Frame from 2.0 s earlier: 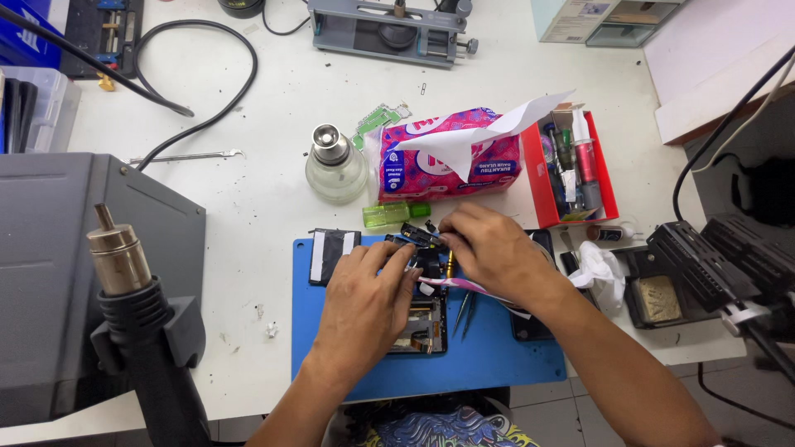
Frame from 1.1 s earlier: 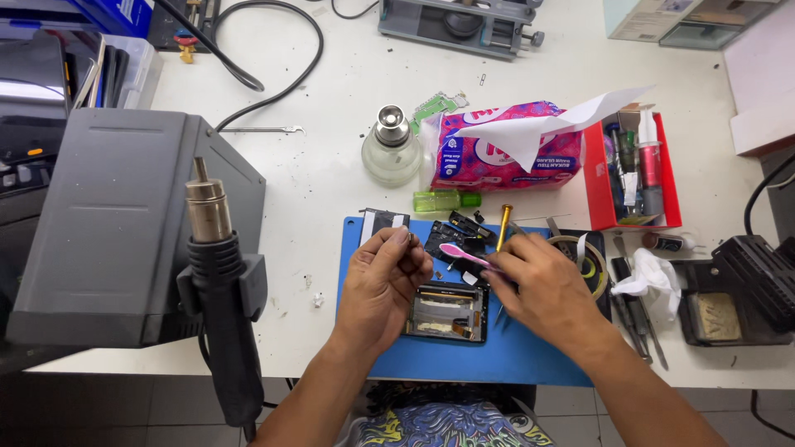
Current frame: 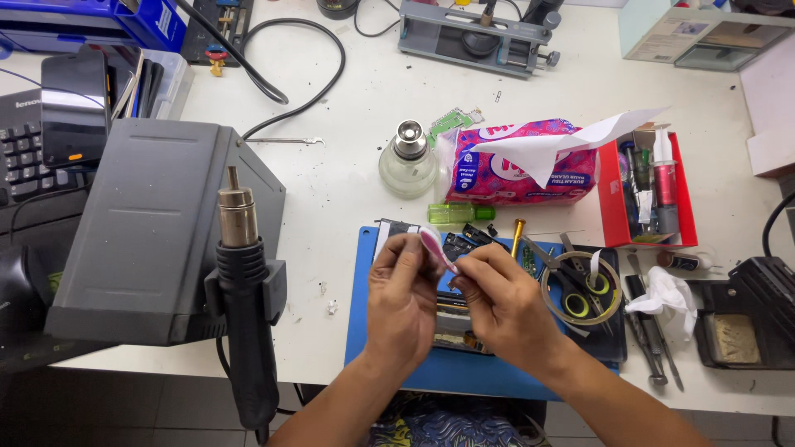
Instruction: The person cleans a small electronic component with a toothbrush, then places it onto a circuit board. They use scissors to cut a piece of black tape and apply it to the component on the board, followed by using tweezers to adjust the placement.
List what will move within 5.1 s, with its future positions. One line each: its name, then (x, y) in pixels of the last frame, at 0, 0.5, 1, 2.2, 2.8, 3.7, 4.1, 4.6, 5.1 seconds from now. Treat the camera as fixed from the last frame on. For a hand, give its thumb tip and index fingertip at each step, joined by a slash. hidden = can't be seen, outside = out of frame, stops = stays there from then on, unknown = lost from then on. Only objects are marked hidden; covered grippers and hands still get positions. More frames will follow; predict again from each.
pink and white toothbrush: (452, 267) (476, 230) (440, 275) (494, 257) (466, 278) (536, 290) stops
tiny electronic component: (419, 236) (438, 254) (405, 240) (435, 282) (418, 265) (447, 301) (442, 321) (434, 331) hidden
left hand: (413, 243)/(421, 249) (432, 257)/(438, 268) (396, 237)/(405, 240) (424, 279)/(437, 292) (409, 264)/(422, 264) (447, 294)/(449, 321) (412, 301)/(416, 300) (413, 326)/(402, 285) (415, 336)/(392, 287)
right hand: (457, 278)/(455, 267) (484, 249)/(476, 243) (451, 280)/(439, 285) (508, 270)/(496, 265) (476, 282)/(468, 280) (457, 306)/(446, 302) (446, 330)/(448, 323) (439, 337)/(437, 328) (442, 329)/(438, 326)

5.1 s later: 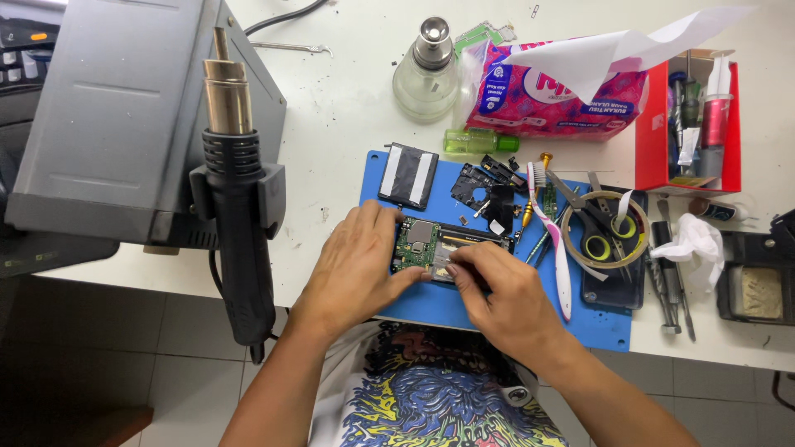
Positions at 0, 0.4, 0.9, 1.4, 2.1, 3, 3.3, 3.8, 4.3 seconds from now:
left hand: (421, 273)/(399, 221) (418, 255)/(400, 225) (401, 234)/(400, 225) (400, 219)/(397, 218) (398, 210)/(405, 209) stops
right hand: (452, 266)/(447, 262) (443, 270)/(438, 263) (438, 278)/(439, 273) (440, 281)/(438, 276) (440, 276)/(441, 270) (430, 275)/(431, 270) (430, 272)/(425, 272) (435, 272)/(429, 271) (439, 274)/(425, 275)

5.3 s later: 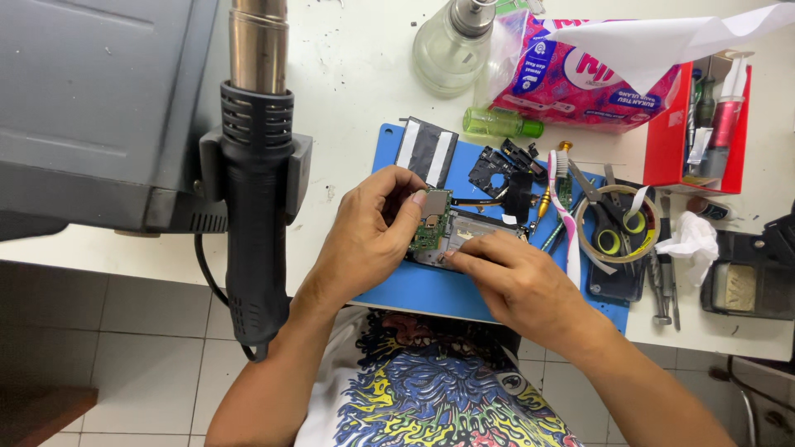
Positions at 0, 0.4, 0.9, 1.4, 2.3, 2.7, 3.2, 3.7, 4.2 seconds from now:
right hand: (473, 262)/(446, 262) (448, 260)/(445, 256) (450, 253)/(438, 254) (447, 255)/(441, 261) (451, 247)/(443, 261) (458, 256)/(446, 264) (461, 259)/(443, 264) (443, 287)/(446, 265) (443, 307)/(435, 258)

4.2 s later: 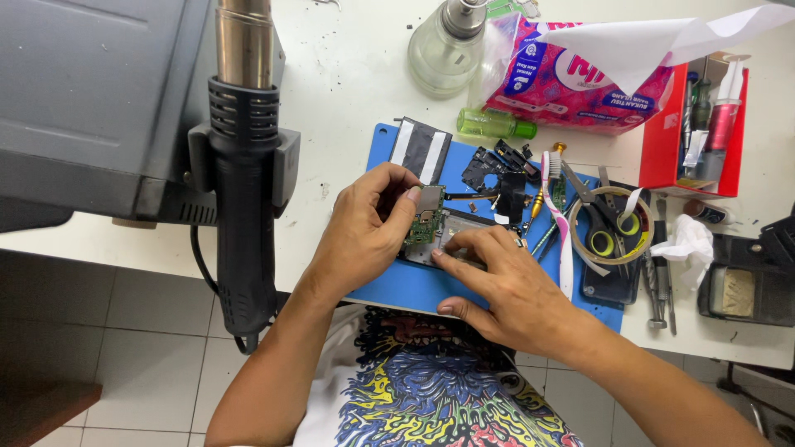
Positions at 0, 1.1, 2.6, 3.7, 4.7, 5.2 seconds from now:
green circuit board with metal shield: (425, 216) (425, 215) (426, 233) stops
left hand: (410, 189)/(419, 192) (409, 189)/(418, 192) (419, 206)/(426, 203) (409, 267)/(426, 192) stops
right hand: (436, 304)/(429, 256) (438, 291)/(439, 264) (444, 220)/(437, 208) (441, 213)/(433, 212) (430, 229)/(432, 210) (432, 229)/(432, 218)

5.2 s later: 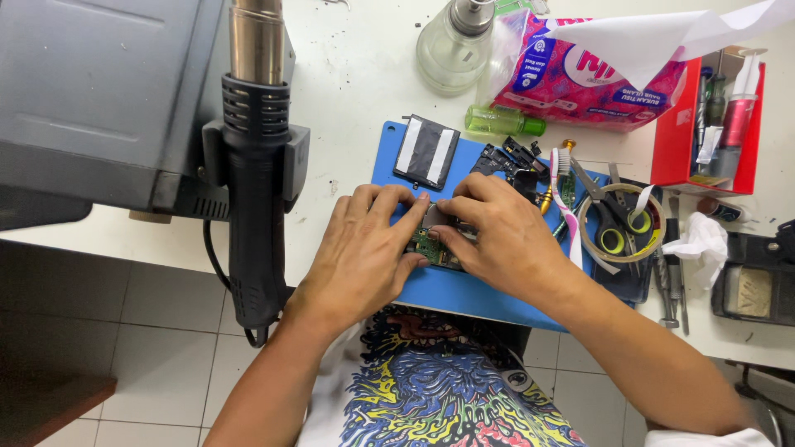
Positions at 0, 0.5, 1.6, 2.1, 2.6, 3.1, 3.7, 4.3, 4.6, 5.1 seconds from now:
left hand: (420, 259)/(425, 202) (424, 259)/(420, 230) (421, 261)/(415, 226) (423, 261)/(416, 228) (425, 264)/(415, 222) (426, 265)/(418, 233) (425, 266)/(420, 235) (415, 260)/(425, 247) stops
right hand: (440, 227)/(440, 216) (434, 233)/(438, 207) (432, 246)/(431, 210) (435, 243)/(433, 208) (435, 246)/(428, 210) (434, 247)/(433, 219) (438, 240)/(433, 235) (455, 255)/(443, 246) (447, 258)/(439, 240) (445, 270)/(452, 238)

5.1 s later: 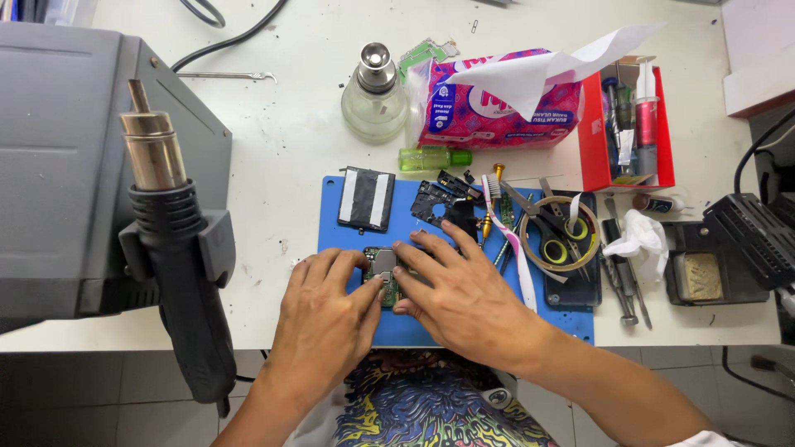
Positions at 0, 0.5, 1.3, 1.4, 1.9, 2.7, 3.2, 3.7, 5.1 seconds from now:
small black camera module: (468, 176) (468, 176) (469, 177) (468, 177) (437, 225) hidden hidden hidden hidden
left hand: (378, 292)/(378, 285) (400, 278)/(394, 274) (416, 230)/(426, 203) (408, 233)/(419, 206) (359, 243)/(365, 208) (345, 264)/(354, 238) (344, 272)/(356, 259) (344, 268)/(355, 256) (381, 280)/(385, 269)
right hand: (395, 305)/(399, 273) (416, 306)/(413, 271) (469, 178)/(485, 193) (470, 180)/(484, 192) (440, 229)/(440, 231) (380, 286)/(368, 287) (383, 277)/(368, 276) (372, 288)/(373, 287) (488, 236)/(483, 220)

